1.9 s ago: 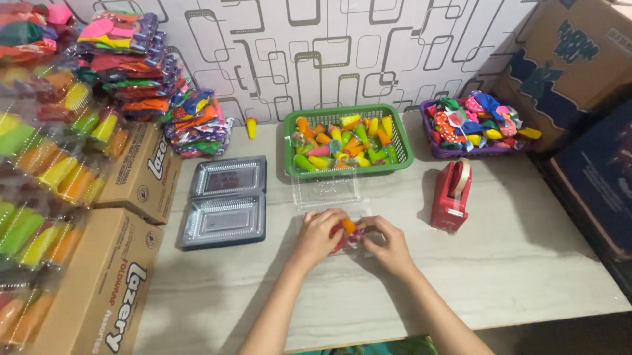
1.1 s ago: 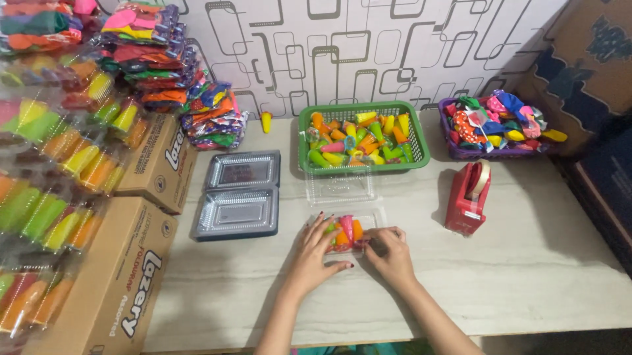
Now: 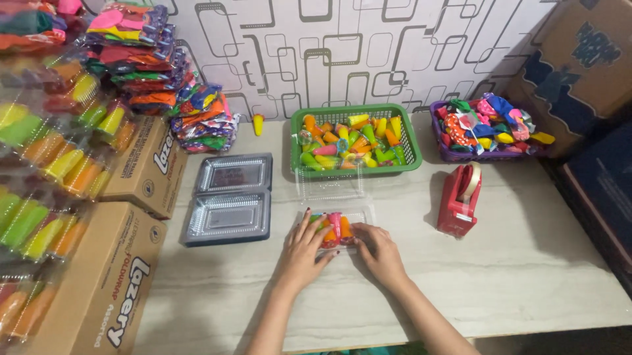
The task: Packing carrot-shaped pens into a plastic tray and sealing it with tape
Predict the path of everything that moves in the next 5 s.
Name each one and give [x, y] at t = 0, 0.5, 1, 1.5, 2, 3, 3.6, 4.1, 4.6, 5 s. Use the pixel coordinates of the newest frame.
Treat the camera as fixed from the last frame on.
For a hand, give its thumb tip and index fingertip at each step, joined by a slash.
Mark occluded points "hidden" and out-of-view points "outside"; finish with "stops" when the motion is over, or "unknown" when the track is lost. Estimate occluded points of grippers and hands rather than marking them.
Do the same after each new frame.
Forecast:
clear plastic clamshell tray: [333, 204] [336, 200] [356, 193] [356, 193] [356, 193] [356, 193] [334, 195] [334, 195] [329, 198] [327, 199]
yellow carrot-shaped pen: hidden hidden hidden hidden [384, 149] [368, 191] [356, 223] stops
green carrot-shaped pen: [316, 220] [321, 231] hidden hidden hidden [317, 225] stops
left hand: [336, 255]/[333, 227] [344, 239]/[335, 213] [375, 156]/[375, 149] [376, 155]/[369, 151] [380, 139]/[379, 142] [355, 198]/[359, 186] [349, 245]/[348, 222] [350, 245]/[348, 221] [321, 253]/[313, 229] [310, 246]/[311, 240]
right hand: [357, 241]/[354, 228] [386, 217]/[383, 214] [396, 163]/[393, 161] [389, 160]/[385, 158] [384, 161]/[386, 146] [372, 181]/[372, 174] [358, 211]/[356, 209] [360, 215]/[358, 208] [365, 235]/[366, 228] [353, 246]/[356, 234]

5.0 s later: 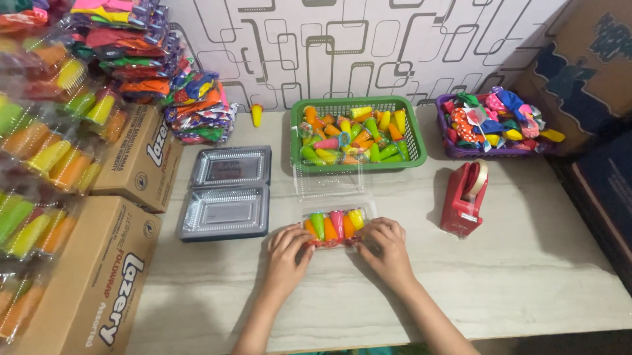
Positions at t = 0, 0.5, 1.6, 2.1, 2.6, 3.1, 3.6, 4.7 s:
left hand: [312, 245]/[313, 239] [310, 244]/[314, 240] [306, 243]/[309, 240] [302, 243]/[308, 241] [304, 243]/[310, 241] [320, 245]/[323, 238] stops
right hand: [356, 246]/[359, 234] [357, 242]/[358, 239] [337, 246]/[341, 239] [336, 243]/[336, 241] [336, 245]/[338, 241] [355, 245]/[357, 236] [356, 242]/[354, 238] [359, 231]/[363, 229]

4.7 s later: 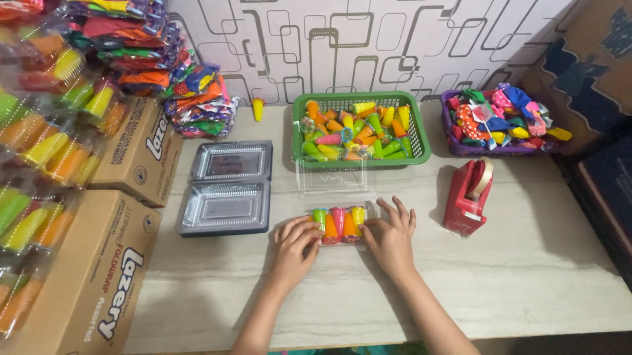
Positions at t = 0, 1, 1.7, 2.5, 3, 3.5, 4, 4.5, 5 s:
green carrot-shaped pen with blue cap: hidden hidden hidden hidden hidden [416, 121] [400, 151] [380, 212] [374, 231]
left hand: [318, 242]/[324, 236] [319, 242]/[324, 235] [319, 237]/[322, 230] [388, 154]/[385, 147] [387, 145]/[385, 146] [400, 137]/[396, 128] [389, 172]/[389, 146] [370, 228]/[372, 207] [373, 245]/[374, 224]
right hand: [361, 228]/[366, 226] [361, 227]/[367, 224] [375, 219]/[375, 218] [410, 149]/[411, 145] [408, 142]/[411, 140] [422, 126]/[425, 125] [403, 146]/[405, 143] [382, 215]/[386, 210] [382, 235]/[383, 224]

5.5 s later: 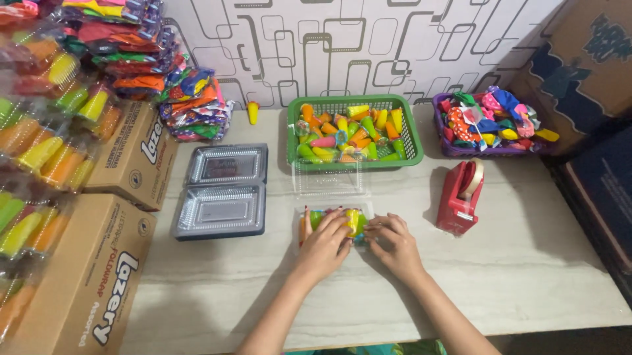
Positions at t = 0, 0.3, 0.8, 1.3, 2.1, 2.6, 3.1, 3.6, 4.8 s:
left hand: [351, 242]/[351, 232] [349, 241]/[351, 233] [320, 238]/[321, 229] [311, 250]/[306, 231] [316, 246]/[305, 227] [319, 244]/[308, 224] [310, 235]/[309, 224] [311, 236]/[310, 222] [294, 178]/[286, 166]
right hand: [366, 240]/[363, 235] [368, 241]/[365, 234] [373, 234]/[370, 228] [371, 227]/[364, 219] [373, 229]/[369, 217] [371, 229]/[368, 219] [373, 228]/[368, 219] [373, 228]/[370, 219] [382, 178]/[388, 165]

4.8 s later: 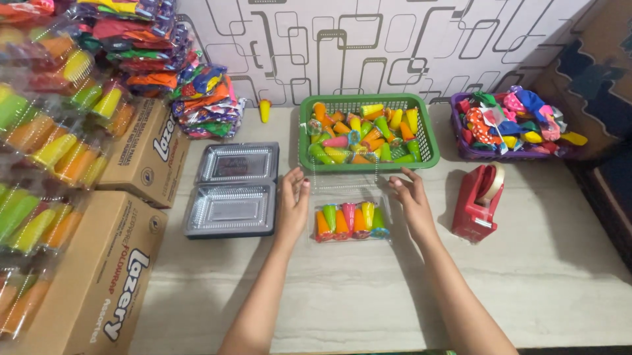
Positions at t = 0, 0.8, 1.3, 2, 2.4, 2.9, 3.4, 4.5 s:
clear plastic clamshell tray: [347, 193] [353, 217] [352, 207] [345, 197] stops
left hand: [306, 181]/[299, 168] [307, 201]/[325, 203] [301, 212]/[311, 192] [323, 238]/[323, 233] stops
right hand: [397, 182]/[404, 169] [395, 204]/[385, 198] [409, 210]/[400, 198] [341, 209]/[335, 205] [334, 209]/[334, 205] [339, 207]/[336, 204] [350, 232]/[352, 227] [354, 231]/[357, 227]

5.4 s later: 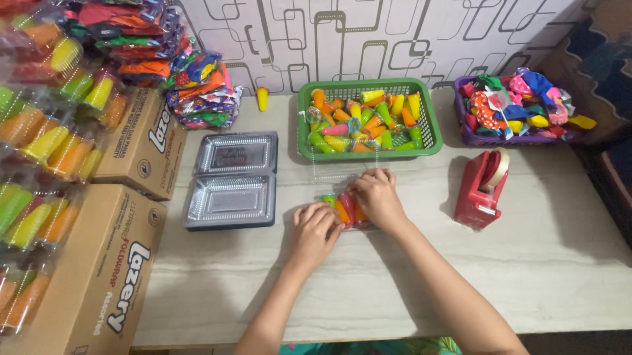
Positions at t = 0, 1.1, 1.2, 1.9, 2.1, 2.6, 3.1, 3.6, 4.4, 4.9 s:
left hand: [342, 226]/[338, 226] [363, 223]/[362, 222] [364, 223]/[362, 222] [368, 225]/[369, 220] [375, 224]/[374, 221] [374, 224]/[374, 221] [350, 213]/[350, 205] [320, 202]/[315, 189] [318, 205]/[310, 186] [300, 181]/[296, 167]
right hand: [353, 194]/[352, 192] [373, 194]/[371, 191] [372, 193]/[370, 191] [393, 213]/[393, 208] [391, 225]/[391, 216] [391, 222]/[388, 219] [397, 217]/[396, 206] [383, 216]/[382, 205] [390, 213]/[389, 203] [406, 158]/[397, 149]

